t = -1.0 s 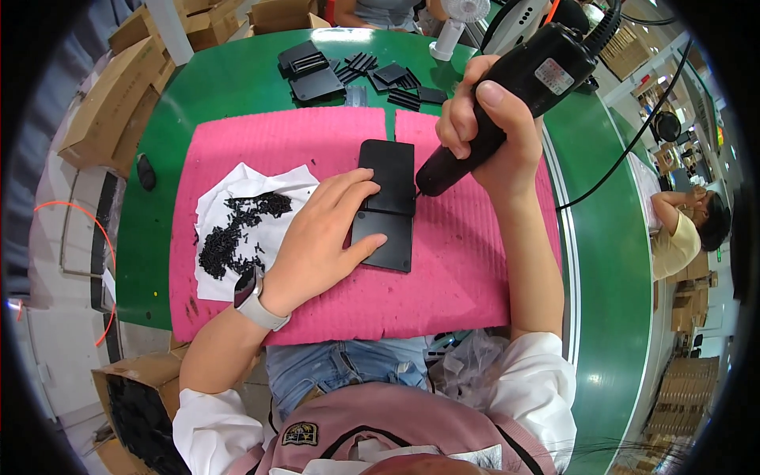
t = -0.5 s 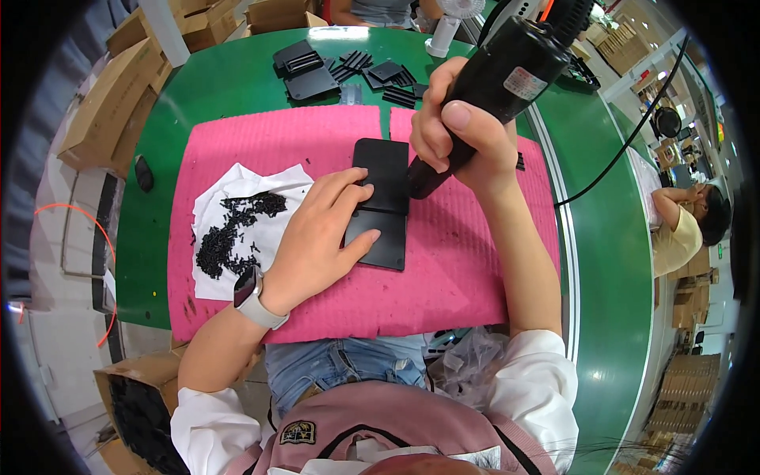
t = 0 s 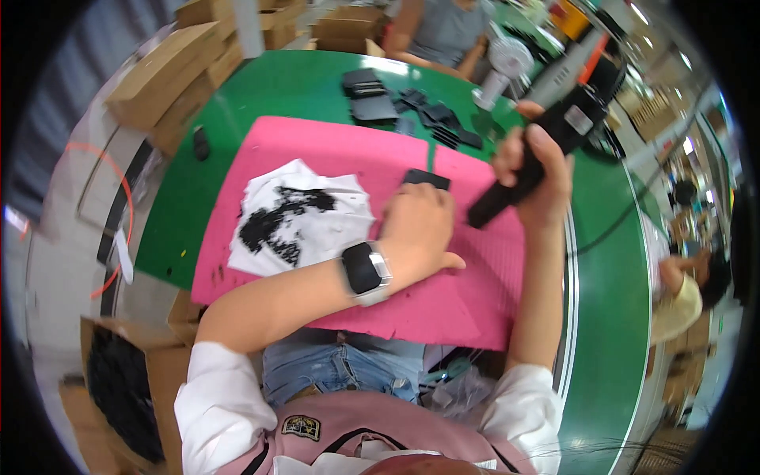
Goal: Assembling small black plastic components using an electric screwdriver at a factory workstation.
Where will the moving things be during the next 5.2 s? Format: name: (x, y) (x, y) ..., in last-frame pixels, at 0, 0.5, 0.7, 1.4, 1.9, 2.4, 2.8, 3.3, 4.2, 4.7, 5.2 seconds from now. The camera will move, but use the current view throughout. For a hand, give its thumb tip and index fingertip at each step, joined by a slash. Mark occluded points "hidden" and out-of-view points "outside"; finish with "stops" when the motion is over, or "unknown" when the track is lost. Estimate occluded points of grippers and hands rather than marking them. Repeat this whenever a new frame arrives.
black electric screwdriver: (540, 152) (524, 178) (519, 185) stops
black hinged plastic assembly: (422, 196) (401, 174) (391, 194) (106, 359) hidden hidden hidden hidden hidden hidden hidden
black hinged plastic assembly: (369, 95) (369, 95) (369, 95) (369, 95) (369, 95) (363, 91) (326, 124) (331, 152) (328, 144) (369, 192) (399, 216)
small black cover plate: (470, 139) (470, 139) (470, 139) (470, 139) (470, 139) (470, 139) (470, 139) (463, 124) (336, 146) (364, 188) (399, 210)
left hand: (455, 258)/(429, 204) (409, 153)/(407, 149) (398, 166)/(388, 164) (99, 365)/(98, 360) (99, 369)/(103, 359) (172, 163)/(177, 155) (315, 114)/(326, 111) (320, 146)/(331, 135) (327, 150)/(334, 130) (344, 180)/(346, 167) (310, 215)/(316, 198)
right hand: (535, 132)/(522, 116) (461, 175)/(470, 130) (408, 244)/(404, 211) (443, 210)/(443, 208) (378, 159)/(382, 151) (358, 113)/(384, 92) (334, 181)/(348, 129) (475, 135)/(461, 122) (368, 145)/(376, 147) (392, 189)/(395, 183) (417, 209)/(432, 223)

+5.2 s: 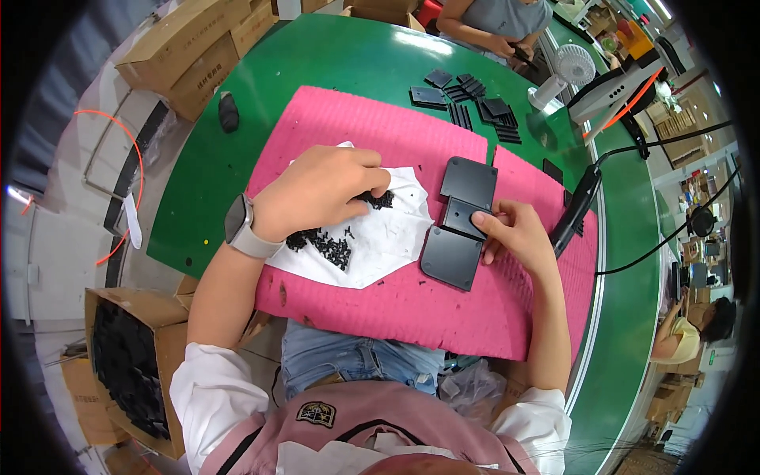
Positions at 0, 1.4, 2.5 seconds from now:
black electric screwdriver: (576, 209) (612, 150) (596, 177)
small black screw: hidden (456, 192) (455, 225)
left hand: (362, 209)/(371, 191) (453, 185)/(451, 194) (449, 219)/(447, 217)
right hand: (476, 216)/(486, 230) (627, 119)/(606, 74) (641, 148)/(601, 113)

